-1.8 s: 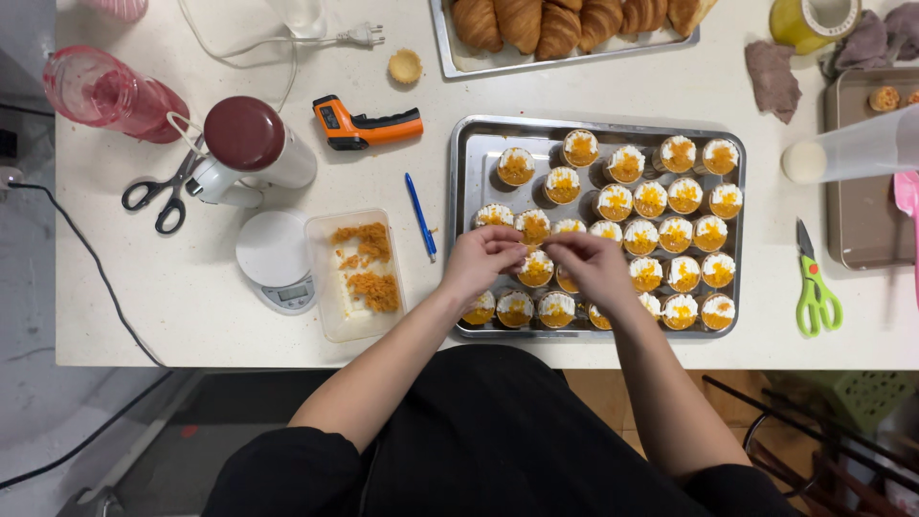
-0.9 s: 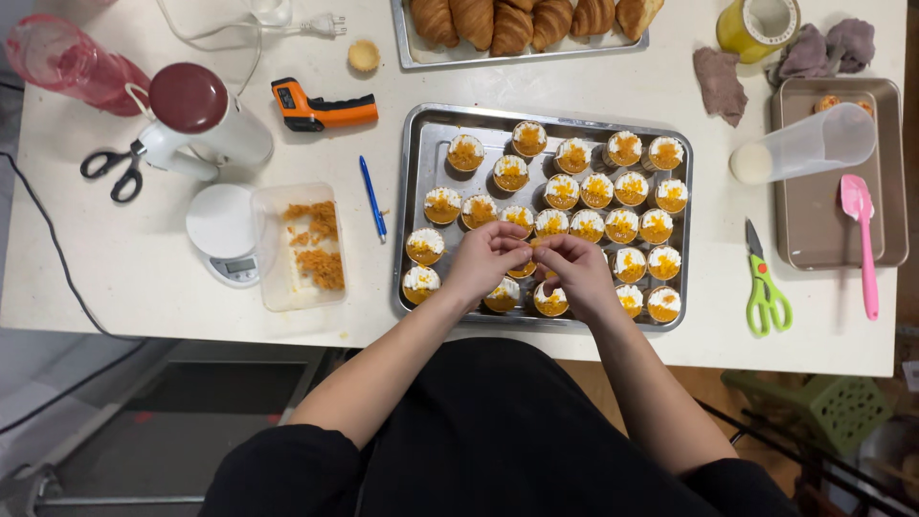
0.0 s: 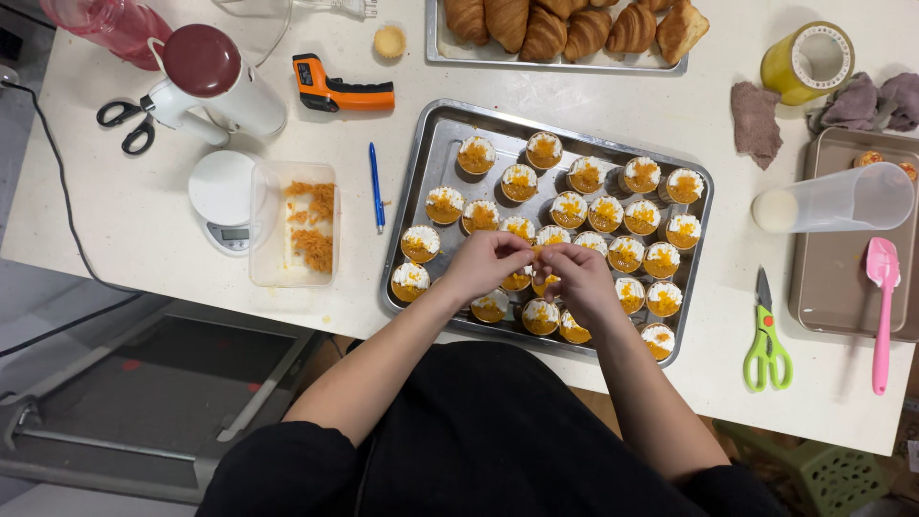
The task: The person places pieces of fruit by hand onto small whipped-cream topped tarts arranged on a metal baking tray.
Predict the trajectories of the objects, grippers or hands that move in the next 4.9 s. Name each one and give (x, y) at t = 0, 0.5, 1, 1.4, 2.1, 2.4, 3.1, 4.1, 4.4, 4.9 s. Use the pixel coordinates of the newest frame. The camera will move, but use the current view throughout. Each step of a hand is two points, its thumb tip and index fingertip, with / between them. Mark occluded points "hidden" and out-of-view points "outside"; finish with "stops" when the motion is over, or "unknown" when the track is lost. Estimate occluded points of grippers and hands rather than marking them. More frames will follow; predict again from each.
left hand: (529, 256)/(532, 256) (531, 257)/(533, 259) (533, 262)/(531, 265) (531, 259)/(532, 265) (533, 264)/(529, 263) (531, 264)/(529, 265) (533, 272)/(531, 274) (533, 268)/(533, 269) (528, 261)/(532, 262) (521, 252)/(525, 256)
right hand: (548, 253)/(539, 258) (542, 258)/(539, 264) (539, 260)/(535, 269) (541, 261)/(538, 269) (538, 263)/(538, 267) (542, 261)/(540, 268) (536, 267)/(535, 275) (541, 263)/(540, 267) stops

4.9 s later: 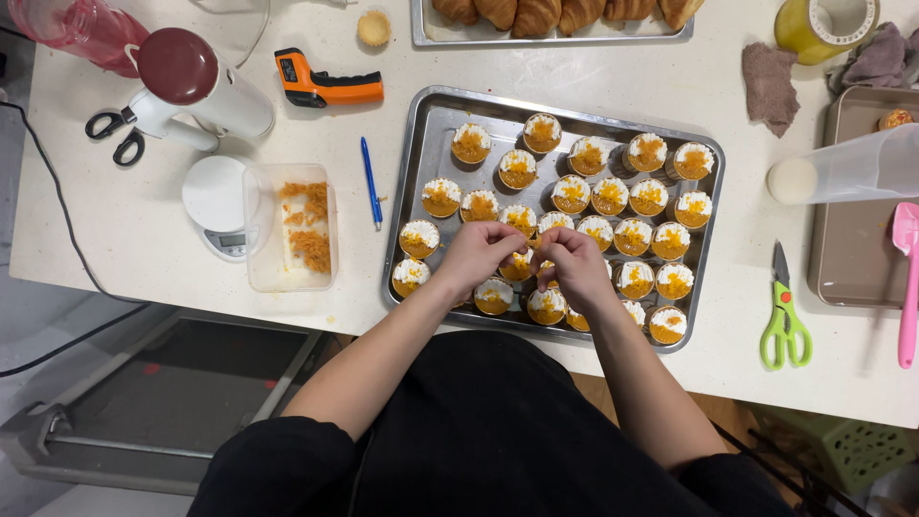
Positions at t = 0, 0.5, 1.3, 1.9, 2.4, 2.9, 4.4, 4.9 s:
pinch of orange shredded topping: (533, 244) (535, 236) (539, 242) (536, 242) (535, 240) (525, 232) (521, 226) hidden
left hand: (522, 240)/(526, 244) (526, 239)/(531, 239) (534, 248)/(533, 247) (529, 246)/(528, 244) (529, 243)/(525, 243) (518, 235)/(514, 233) (509, 231)/(515, 227) (439, 225)/(449, 207)
right hand: (544, 243)/(540, 249) (554, 238)/(552, 243) (546, 246)/(542, 246) (547, 241)/(543, 247) (543, 239)/(539, 245) (532, 234)/(532, 236) (532, 238)/(527, 224) (533, 235)/(530, 219)

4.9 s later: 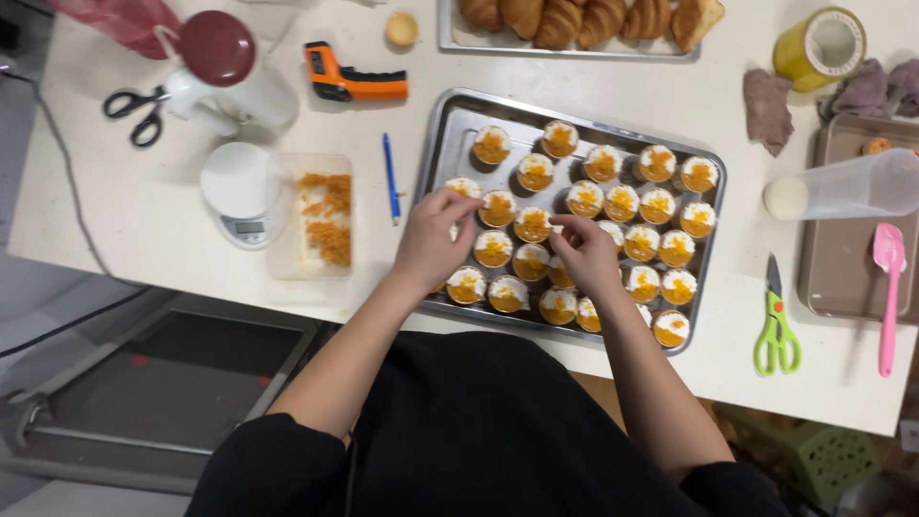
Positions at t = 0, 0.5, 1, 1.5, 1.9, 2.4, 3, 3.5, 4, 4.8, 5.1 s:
pinch of orange shredded topping: hidden hidden hidden (291, 216) (332, 210) (429, 240) (541, 260) (568, 241) (492, 232) (540, 252) (533, 252)
left hand: (470, 219)/(481, 202) (333, 213)/(325, 208) (318, 191)/(315, 190) (285, 213)/(293, 215) (294, 224)/(295, 223) (418, 249)/(424, 235) (532, 256)/(535, 259) (489, 226)/(492, 226) (485, 231)/(489, 233) (537, 253)/(539, 254) (524, 252)/(526, 252)
right hand: (553, 237)/(550, 222) (449, 261)/(449, 249) (443, 274)/(444, 264) (316, 216)/(313, 204) (337, 210)/(336, 214) (447, 240)/(444, 248) (556, 255)/(551, 261) (571, 239)/(567, 246) (554, 238)/(561, 238) (549, 254)/(547, 257) (556, 249)/(555, 256)

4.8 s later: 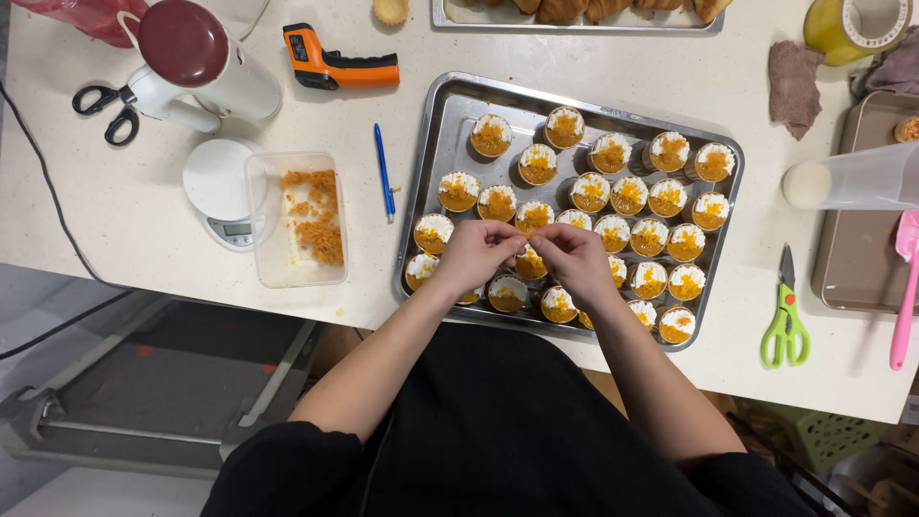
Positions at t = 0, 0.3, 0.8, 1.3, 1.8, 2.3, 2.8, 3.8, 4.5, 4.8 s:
pinch of orange shredded topping: (526, 238) (519, 238) (499, 233) (504, 231) (511, 233) (525, 238) (503, 231) (520, 239) (505, 240) (505, 241)
left hand: (523, 240)/(525, 240) (509, 239)/(512, 238) (495, 233)/(496, 231) (500, 234)/(502, 231) (508, 237)/(512, 235) (517, 242)/(520, 243) (499, 234)/(501, 232) (513, 245)/(516, 249) (503, 242)/(504, 242) (504, 243)/(506, 243)
right hand: (535, 240)/(533, 243) (543, 234)/(542, 241) (537, 228)/(545, 226) (553, 235)/(547, 224) (558, 231)/(553, 219) (535, 237)/(534, 245) (538, 228)/(541, 225) (527, 233)/(525, 240) (538, 229)/(544, 227) (543, 228)/(559, 232)

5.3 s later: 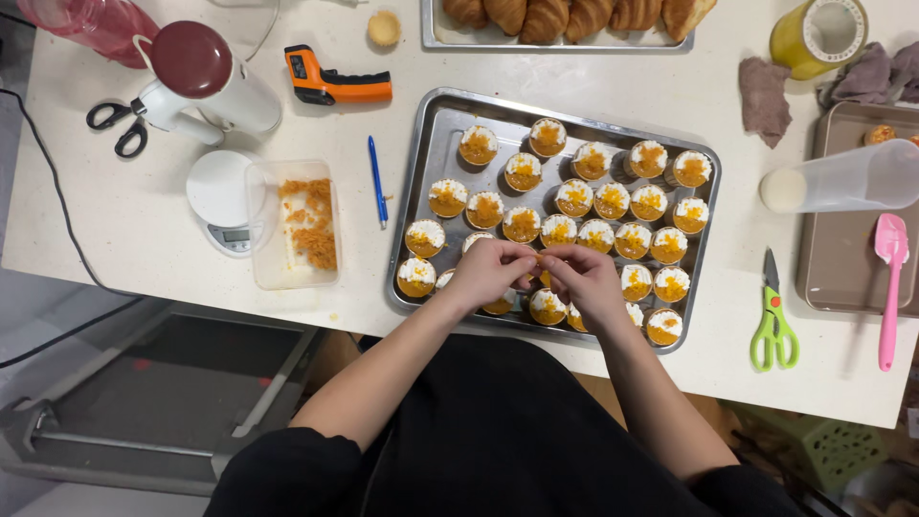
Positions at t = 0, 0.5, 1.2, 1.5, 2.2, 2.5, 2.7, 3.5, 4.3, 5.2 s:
pinch of orange shredded topping: (538, 257) (580, 260) (565, 236) (563, 238) hidden hidden hidden hidden hidden hidden
pinch of orange shredded topping: hidden hidden hidden hidden hidden hidden hidden (314, 240) (298, 256) (494, 286)
left hand: (533, 262)/(540, 264) (572, 261)/(573, 264) (555, 241)/(559, 235) (554, 249)/(554, 237) (423, 209)/(411, 190) (286, 218)/(282, 204) (324, 234)/(320, 225) (297, 245)/(310, 247) (282, 261)/(293, 260) (488, 289)/(485, 292)
right hand: (548, 258)/(543, 257) (592, 258)/(588, 266) (573, 241)/(575, 238) (570, 242)/(573, 240) (566, 255)/(569, 244) (522, 264)/(523, 255) (465, 264)/(468, 255) (330, 256)/(328, 250) (306, 258)/(308, 265) (502, 288)/(501, 288)

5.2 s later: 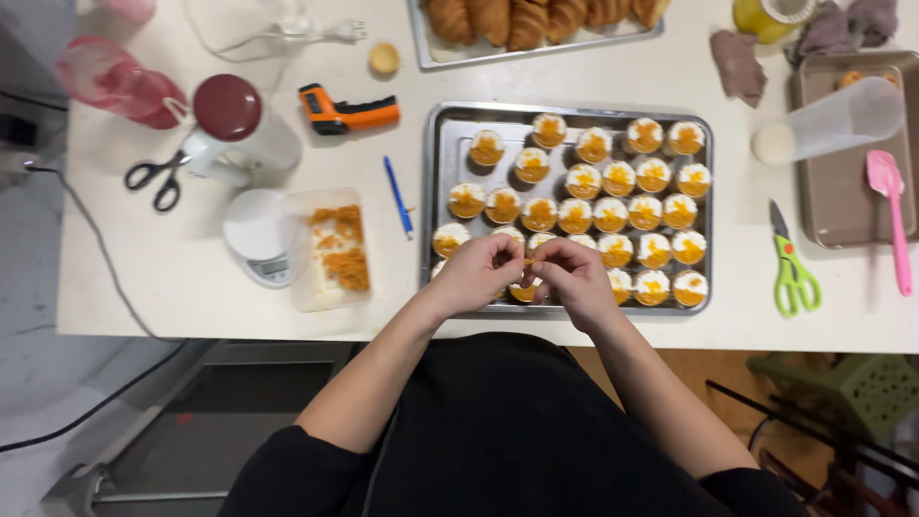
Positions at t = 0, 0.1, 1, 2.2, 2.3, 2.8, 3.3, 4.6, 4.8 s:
pinch of orange shredded topping: (527, 263) (550, 261) (591, 216) hidden hidden hidden hidden hidden hidden
pinch of orange shredded topping: hidden hidden hidden hidden hidden hidden (298, 246) (558, 249) (585, 240)
left hand: (523, 265)/(520, 270) (546, 259)/(543, 266) (580, 215)/(575, 215) (419, 211)/(410, 195) (355, 228)/(346, 217) (337, 222)/(335, 221) (294, 249)/(293, 243) (553, 249)/(552, 252) (575, 238)/(572, 239)
right hand: (534, 264)/(533, 265) (560, 263)/(558, 262) (601, 220)/(600, 217) (581, 244)/(577, 234) (560, 248)/(555, 238) (482, 268)/(480, 258) (337, 259)/(332, 242) (564, 250)/(559, 254) (599, 239)/(594, 244)

